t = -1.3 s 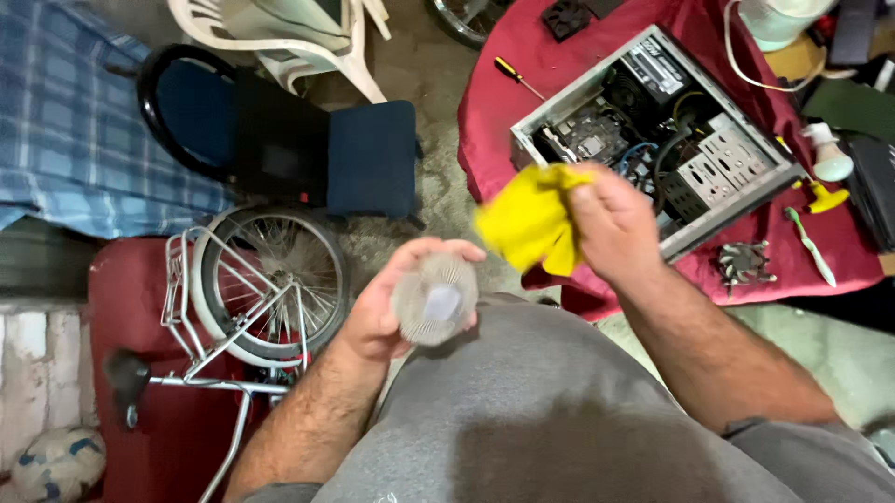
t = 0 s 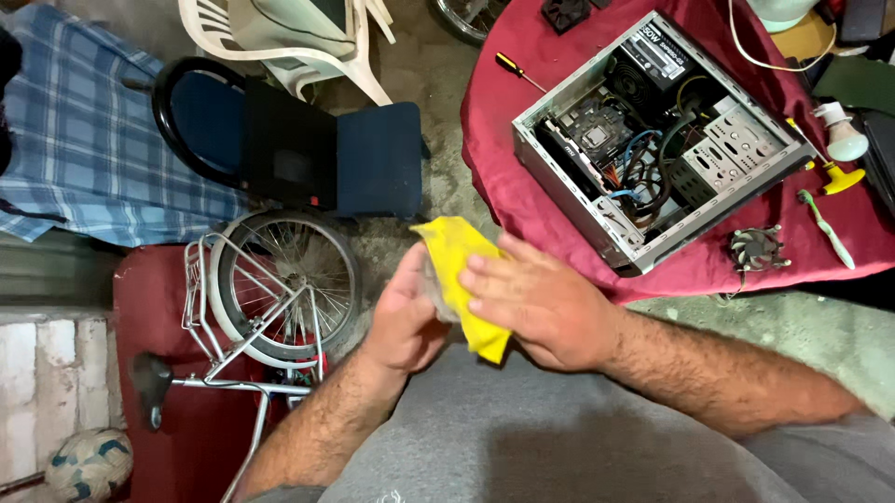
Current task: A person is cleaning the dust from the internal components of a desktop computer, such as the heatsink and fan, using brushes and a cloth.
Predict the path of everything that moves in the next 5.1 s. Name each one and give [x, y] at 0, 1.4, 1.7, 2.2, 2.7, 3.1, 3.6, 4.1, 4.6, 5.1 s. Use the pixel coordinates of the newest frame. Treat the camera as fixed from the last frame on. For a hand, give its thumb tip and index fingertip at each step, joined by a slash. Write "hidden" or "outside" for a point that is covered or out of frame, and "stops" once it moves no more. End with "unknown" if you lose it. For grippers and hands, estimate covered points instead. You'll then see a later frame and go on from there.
round finned metal heatsink: [435, 291] hidden [424, 248] [417, 290] [417, 259] [447, 272] [481, 282] [471, 277] [479, 271] [475, 271]
yellow cloth: [461, 277] [466, 269] [459, 279] [449, 267] [473, 264] [610, 261] [594, 248] [526, 295] [525, 293] [527, 285]
left hand: [436, 309]/[444, 235] [395, 265]/[457, 234] [387, 254]/[450, 233] [388, 249]/[447, 219] [392, 244]/[462, 222] [381, 252]/[460, 226] [411, 261]/[498, 237] [424, 252]/[504, 239] [435, 249]/[511, 237] [434, 254]/[498, 233]
right hand: [513, 336]/[463, 304] [503, 332]/[459, 307] [489, 340]/[448, 317] [474, 314]/[449, 277] [500, 308]/[464, 285] [615, 262]/[617, 227] [592, 259]/[611, 225] [514, 330]/[497, 296] [530, 287]/[506, 277] [522, 293]/[496, 265]

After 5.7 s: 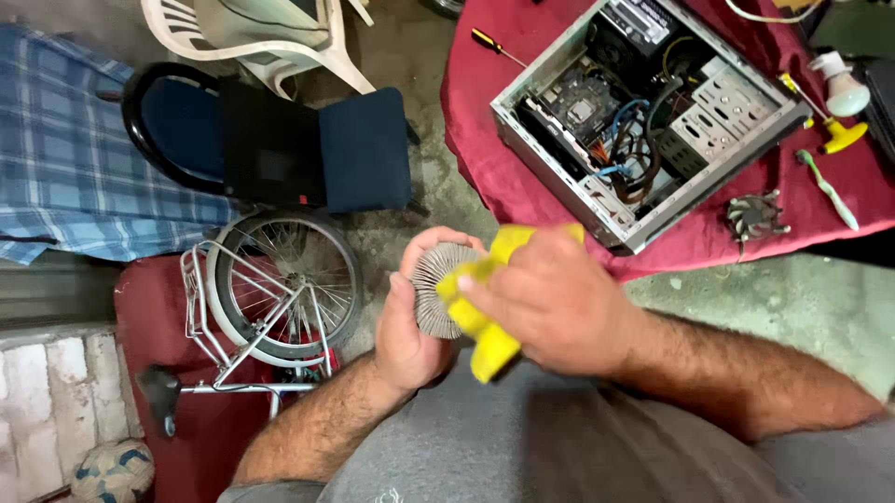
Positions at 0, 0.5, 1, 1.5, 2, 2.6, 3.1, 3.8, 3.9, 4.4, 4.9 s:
round finned metal heatsink: [439, 289] [438, 276] [457, 297] [538, 276] [549, 257] [406, 236] [314, 234] [325, 221] [339, 234] [448, 192] [562, 171]
yellow cloth: [487, 305] [488, 327] [673, 253] [722, 251] [565, 327] [479, 298] [407, 281] [402, 297] [416, 268] [809, 234] [865, 134]
left hand: [391, 275]/[460, 242] [385, 271]/[458, 239] [387, 271]/[481, 251] [469, 243]/[564, 227] [499, 234]/[572, 218] [361, 210]/[431, 198] [280, 206]/[358, 200] [281, 195]/[360, 197] [309, 200]/[384, 207] [404, 162]/[470, 158] [568, 170]/[561, 141]
right hand: [486, 312]/[456, 280] [486, 323]/[458, 302] [643, 250]/[638, 219] [699, 230]/[705, 209] [599, 308]/[584, 280] [425, 245]/[424, 237] [319, 251]/[321, 232] [334, 254]/[326, 239] [339, 253]/[342, 221] [855, 184]/[862, 185] outside

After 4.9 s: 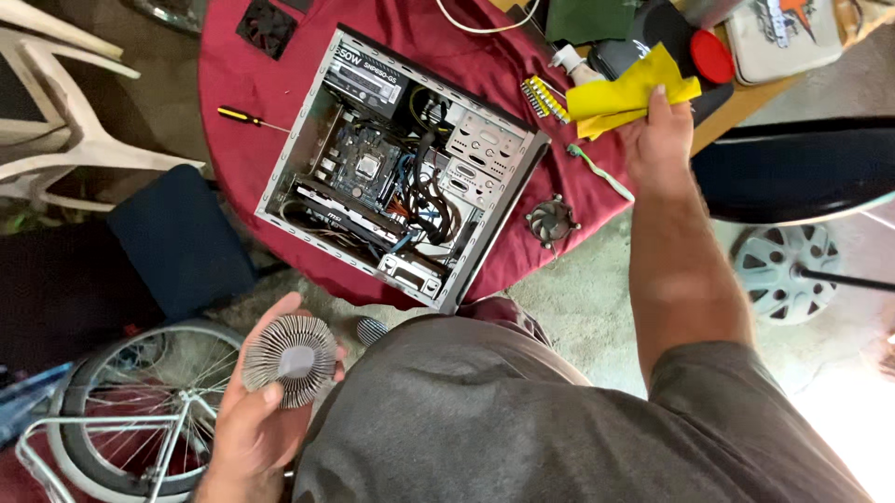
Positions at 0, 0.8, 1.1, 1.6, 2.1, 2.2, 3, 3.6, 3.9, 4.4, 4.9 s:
round finned metal heatsink: [291, 361] [287, 412] [283, 425] [243, 423] outside outside outside outside [185, 488] outside outside
yellow cloth: [626, 95] [599, 103] stops
small green scrub brush: hidden hidden hidden [480, 124] outside outside [121, 488] [144, 390] [222, 417] [161, 433] [146, 469]
left hand: [277, 388]/[296, 299] [294, 430]/[280, 394] [287, 437]/[268, 409] [242, 439]/[214, 418] outside outside outside outside/[144, 500] [199, 498]/[170, 481] outside outside
right hand: [663, 86]/[659, 73] [493, 128]/[475, 116] [493, 118]/[495, 122] [465, 104]/[461, 81] outside outside [116, 489]/[92, 456] [151, 404]/[128, 380] [218, 404]/[187, 383] [160, 436]/[129, 410] [180, 498]/[172, 476]

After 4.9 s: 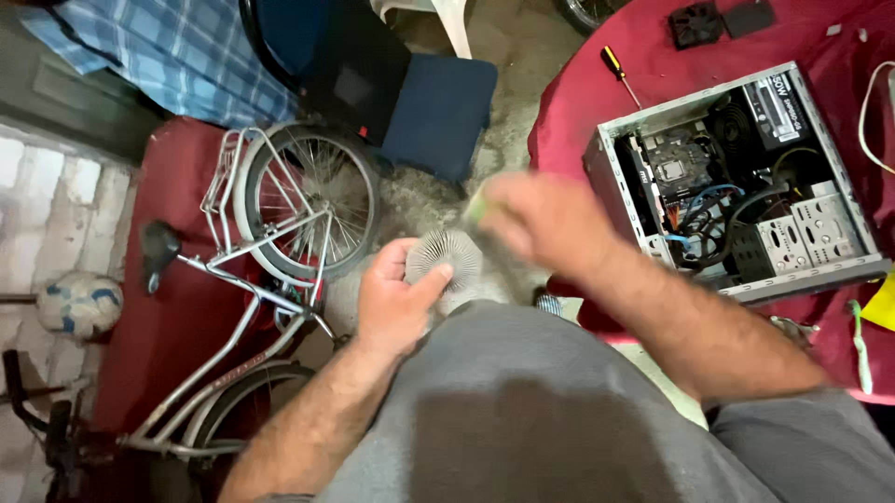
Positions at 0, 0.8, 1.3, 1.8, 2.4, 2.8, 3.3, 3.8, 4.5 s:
round finned metal heatsink: [445, 261] [456, 268] [463, 252] [463, 259] [465, 274] [461, 281] [468, 279] [461, 239] [466, 247]
small green scrub brush: [482, 208] [500, 242] [511, 237] [520, 218] [496, 214] [466, 263] [507, 244] [519, 230] [519, 199]
left hand: [453, 271]/[435, 249] [465, 276]/[457, 244] [474, 262]/[468, 240] [460, 263]/[451, 243] [466, 282]/[462, 257] [468, 290]/[465, 263] [481, 285]/[477, 259] [459, 252]/[450, 229] [465, 260]/[459, 245]
right hand: [481, 246]/[483, 230] [498, 251]/[497, 217] [514, 242]/[523, 201] [510, 214]/[515, 194] [503, 215]/[506, 206] [478, 280]/[482, 269] [493, 273]/[507, 208] [503, 238]/[532, 183] [516, 208]/[520, 192]

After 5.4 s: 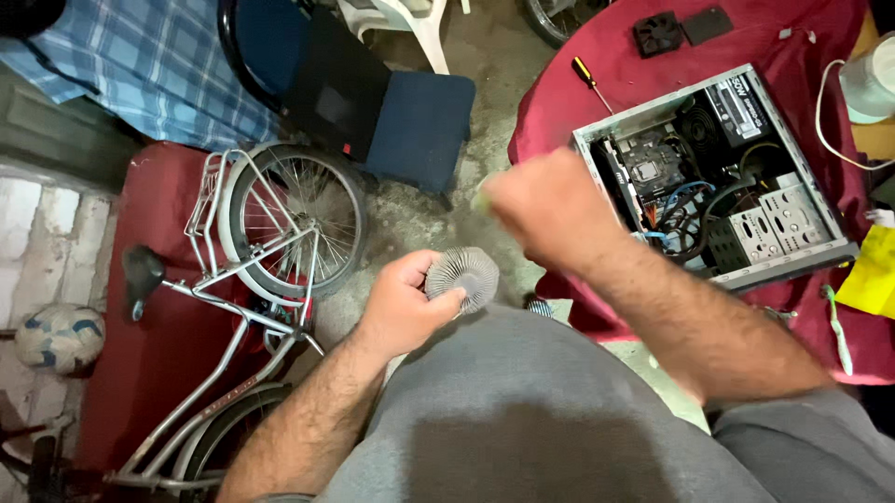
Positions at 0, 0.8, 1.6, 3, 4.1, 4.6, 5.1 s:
round finned metal heatsink: [463, 279] [455, 264] [439, 253] [446, 272] [440, 268] [438, 273] [456, 295]
small green scrub brush: [482, 197] [520, 246] [487, 236] [500, 164] [471, 194] [447, 276] [488, 251]
left hand: [464, 288]/[456, 271] [437, 278]/[462, 264] [443, 267]/[442, 245] [446, 280]/[448, 254] [448, 282]/[447, 280] [446, 289]/[445, 286] [468, 302]/[465, 287]
right hand: [487, 241]/[487, 239] [510, 266]/[523, 217] [485, 237]/[493, 198] [498, 188]/[488, 168] [481, 240]/[485, 231] [473, 259]/[484, 250] [479, 307]/[472, 212]

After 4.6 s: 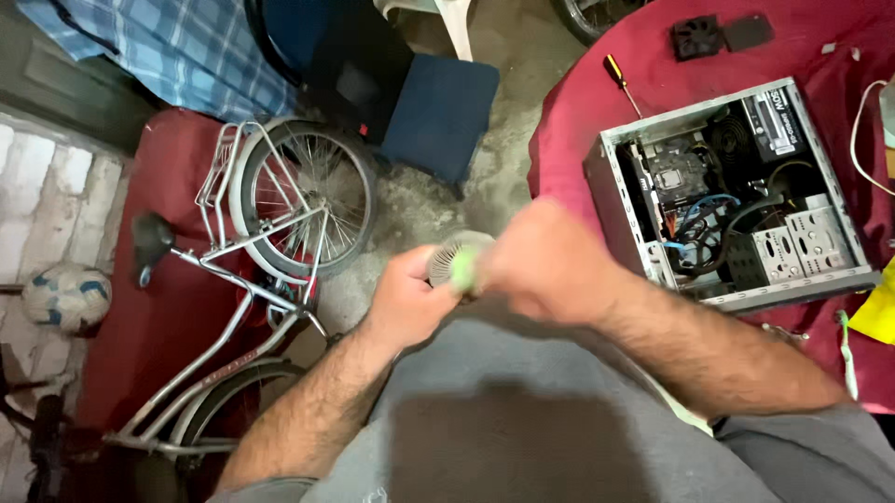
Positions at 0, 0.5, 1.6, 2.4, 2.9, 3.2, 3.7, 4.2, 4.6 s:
round finned metal heatsink: [456, 263] [474, 288] [475, 278] [457, 292] [454, 258] [459, 267] [468, 274] [457, 260] [467, 275]
small green scrub brush: [466, 267] [511, 246] [528, 218] [488, 264] [487, 255] [502, 208] [517, 249] [522, 271] [528, 216]
left hand: [462, 280]/[462, 277] [486, 296]/[484, 281] [474, 282]/[471, 265] [466, 309]/[469, 284] [458, 264]/[459, 247] [462, 266]/[459, 257] [469, 276]/[481, 256] [459, 263]/[449, 234] [466, 270]/[463, 245]
right hand: [494, 253]/[506, 244] [495, 301]/[498, 204] [519, 219]/[533, 191] [502, 268]/[486, 237] [496, 269]/[490, 241] [496, 217]/[512, 193] [525, 245]/[512, 244] [537, 276]/[517, 262] [523, 245]/[535, 218]

